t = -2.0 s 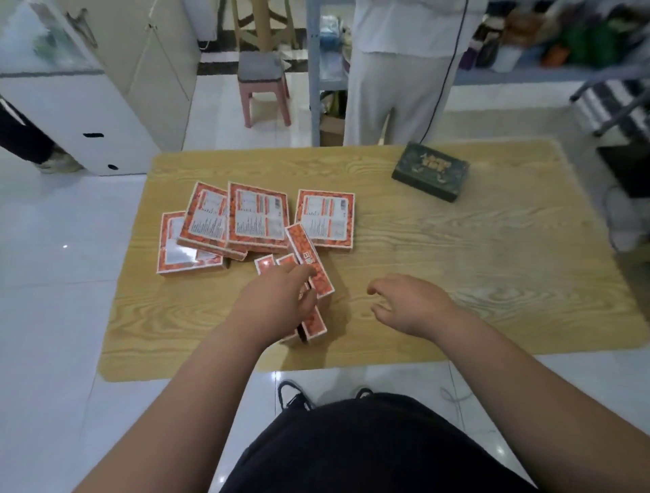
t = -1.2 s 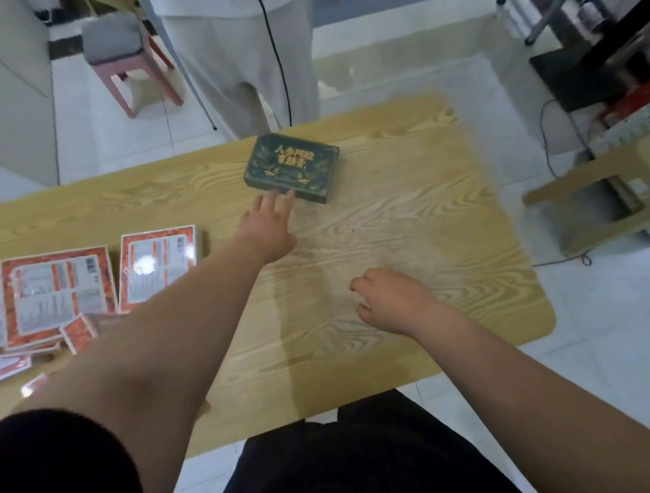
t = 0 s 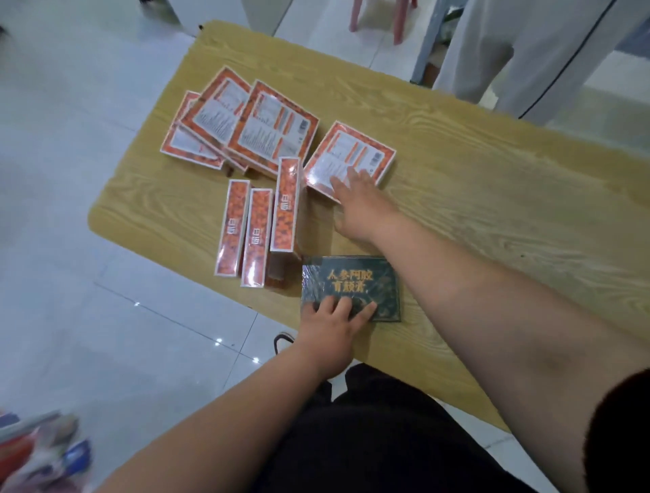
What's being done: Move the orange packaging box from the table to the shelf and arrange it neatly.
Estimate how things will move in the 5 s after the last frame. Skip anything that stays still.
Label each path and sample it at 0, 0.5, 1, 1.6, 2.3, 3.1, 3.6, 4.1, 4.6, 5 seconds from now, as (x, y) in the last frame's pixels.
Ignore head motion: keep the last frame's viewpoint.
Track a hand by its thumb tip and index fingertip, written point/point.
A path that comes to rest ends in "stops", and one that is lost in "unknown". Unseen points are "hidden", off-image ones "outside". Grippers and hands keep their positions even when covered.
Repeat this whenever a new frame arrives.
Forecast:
dark green box with gold lettering: (350, 288) (348, 284) (362, 299) (373, 313) (377, 314) (305, 413) outside outside hidden hidden
orange NFC packaging box: (348, 163) (462, 244) (476, 350) (473, 363) (495, 343) (415, 373) (108, 437) outside hidden hidden
left hand: (348, 340)/(371, 296) (331, 333)/(356, 286) (341, 340)/(371, 307) (355, 351)/(381, 323) (374, 316)/(343, 276) (264, 407)/(269, 404) outside outside unknown
right hand: (342, 219)/(336, 176) (439, 298)/(451, 264) (401, 364)/(468, 333) (419, 401)/(459, 348) (529, 384)/(543, 356) (425, 368)/(430, 349) (62, 454)/(108, 401) outside unknown

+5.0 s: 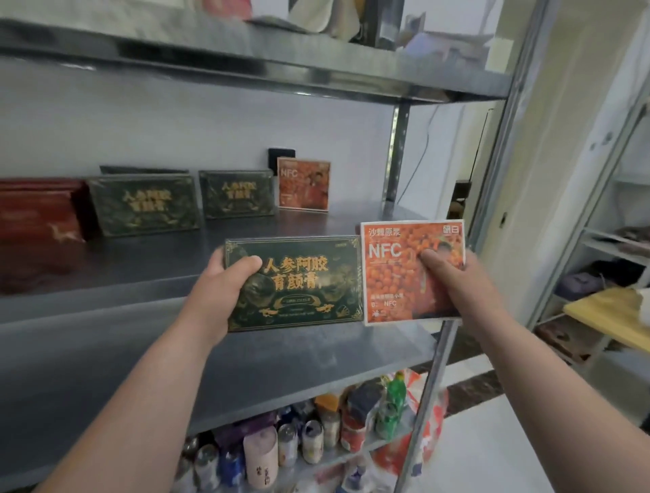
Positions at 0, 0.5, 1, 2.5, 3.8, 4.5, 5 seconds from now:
dark green box with gold lettering: (294, 283) (269, 223) (269, 203) (260, 193) (263, 202) hidden hidden
orange NFC packaging box: (413, 271) (358, 210) (341, 193) (319, 183) (314, 190) hidden hidden
left hand: (262, 259)/(252, 248) (239, 212)/(231, 197) (247, 198)/(227, 162) (252, 212)/(253, 174) (348, 344)/(354, 314) outside unknown
right hand: (419, 251)/(425, 251) (365, 199)/(374, 201) (342, 194)/(353, 182) (331, 187)/(332, 158) (376, 356)/(376, 341) outside unknown

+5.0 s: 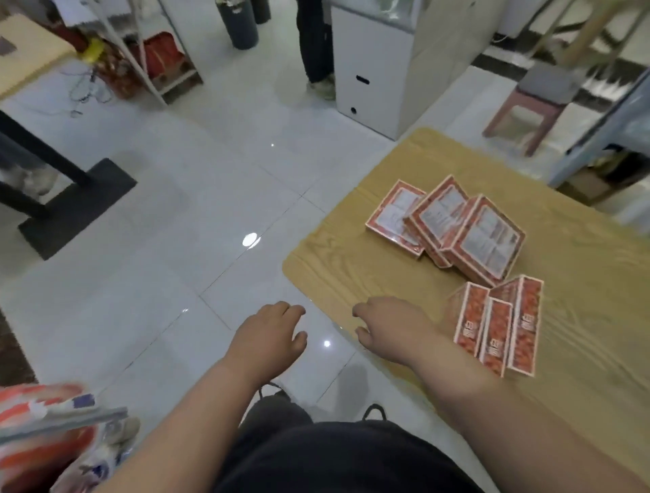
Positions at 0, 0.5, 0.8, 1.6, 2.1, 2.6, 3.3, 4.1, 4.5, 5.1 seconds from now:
orange NFC packaging box: (468, 319) (468, 319) (468, 319) (468, 328) (371, 344) (181, 318) outside hidden hidden hidden
orange NFC packaging box: (496, 335) (496, 335) (496, 335) (455, 356) (400, 366) (328, 302) (115, 298) outside hidden hidden
left hand: (305, 326)/(304, 303) (377, 266)/(384, 250) (423, 266)/(446, 250) (430, 325)/(464, 293) (360, 312)/(358, 300) (141, 283)/(163, 296) outside unknown
right hand: (357, 323)/(357, 310) (428, 274)/(431, 275) (473, 292)/(471, 296) (451, 387)/(479, 368) (443, 358)/(453, 354) (322, 255)/(325, 253) (35, 247)/(42, 259) unknown

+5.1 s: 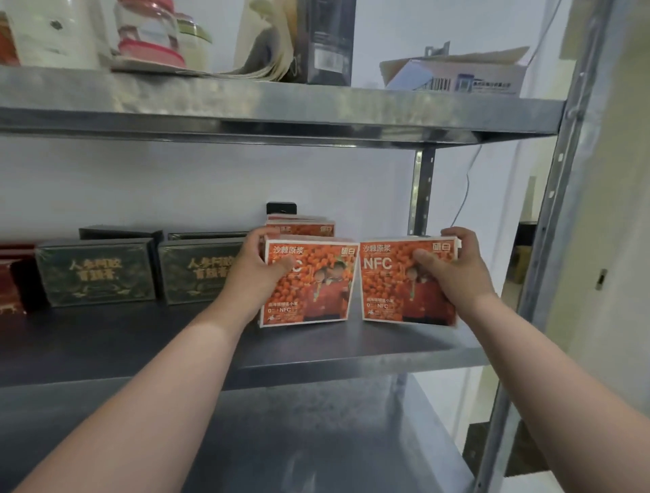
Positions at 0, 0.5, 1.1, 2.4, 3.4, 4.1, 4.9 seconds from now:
orange NFC packaging box: (408, 281) (402, 272) (378, 248) (372, 244) hidden hidden hidden
left hand: (294, 255)/(279, 231) (329, 282)/(325, 233) (313, 277)/(309, 230) (338, 307)/(336, 306) outside unknown
right hand: (416, 249)/(440, 234) (405, 264)/(400, 232) (373, 245)/(371, 220) (378, 296)/(374, 293) outside unknown

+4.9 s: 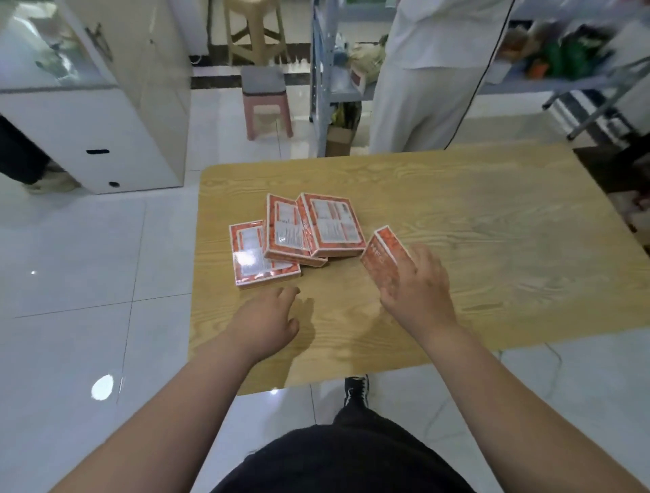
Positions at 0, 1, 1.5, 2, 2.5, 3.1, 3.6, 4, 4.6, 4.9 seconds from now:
orange NFC packaging box: (390, 258) (450, 246) (444, 304) (443, 322) (411, 313) outside outside hidden hidden hidden
orange NFC packaging box: (332, 224) (389, 270) (360, 317) (372, 337) (347, 371) outside hidden hidden hidden hidden
left hand: (297, 318)/(296, 285) (392, 307)/(391, 266) (369, 362)/(364, 317) (346, 377)/(366, 340) (309, 361)/(304, 358) outside unknown
right hand: (388, 293)/(396, 257) (460, 294)/(452, 260) (449, 357)/(446, 318) (446, 364)/(443, 327) (401, 283)/(400, 266) outside unknown

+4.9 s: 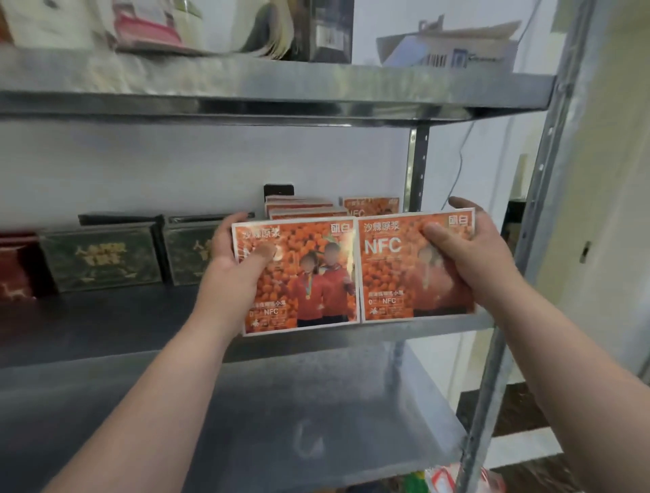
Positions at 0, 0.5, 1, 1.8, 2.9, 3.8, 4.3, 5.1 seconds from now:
orange NFC packaging box: (416, 265) (430, 244) (412, 239) (389, 228) (388, 229) (381, 237) hidden hidden
orange NFC packaging box: (297, 275) (323, 263) (324, 262) (316, 258) (319, 255) (310, 257) hidden hidden
left hand: (268, 240)/(248, 211) (303, 242)/(289, 213) (342, 262)/(331, 218) (331, 261)/(319, 214) (340, 291)/(332, 303) (374, 395)/(378, 342) outside unknown
right hand: (425, 227)/(446, 200) (427, 224)/(447, 208) (403, 249)/(405, 208) (379, 241)/(391, 197) (379, 235)/(386, 198) (408, 397)/(401, 357) outside unknown

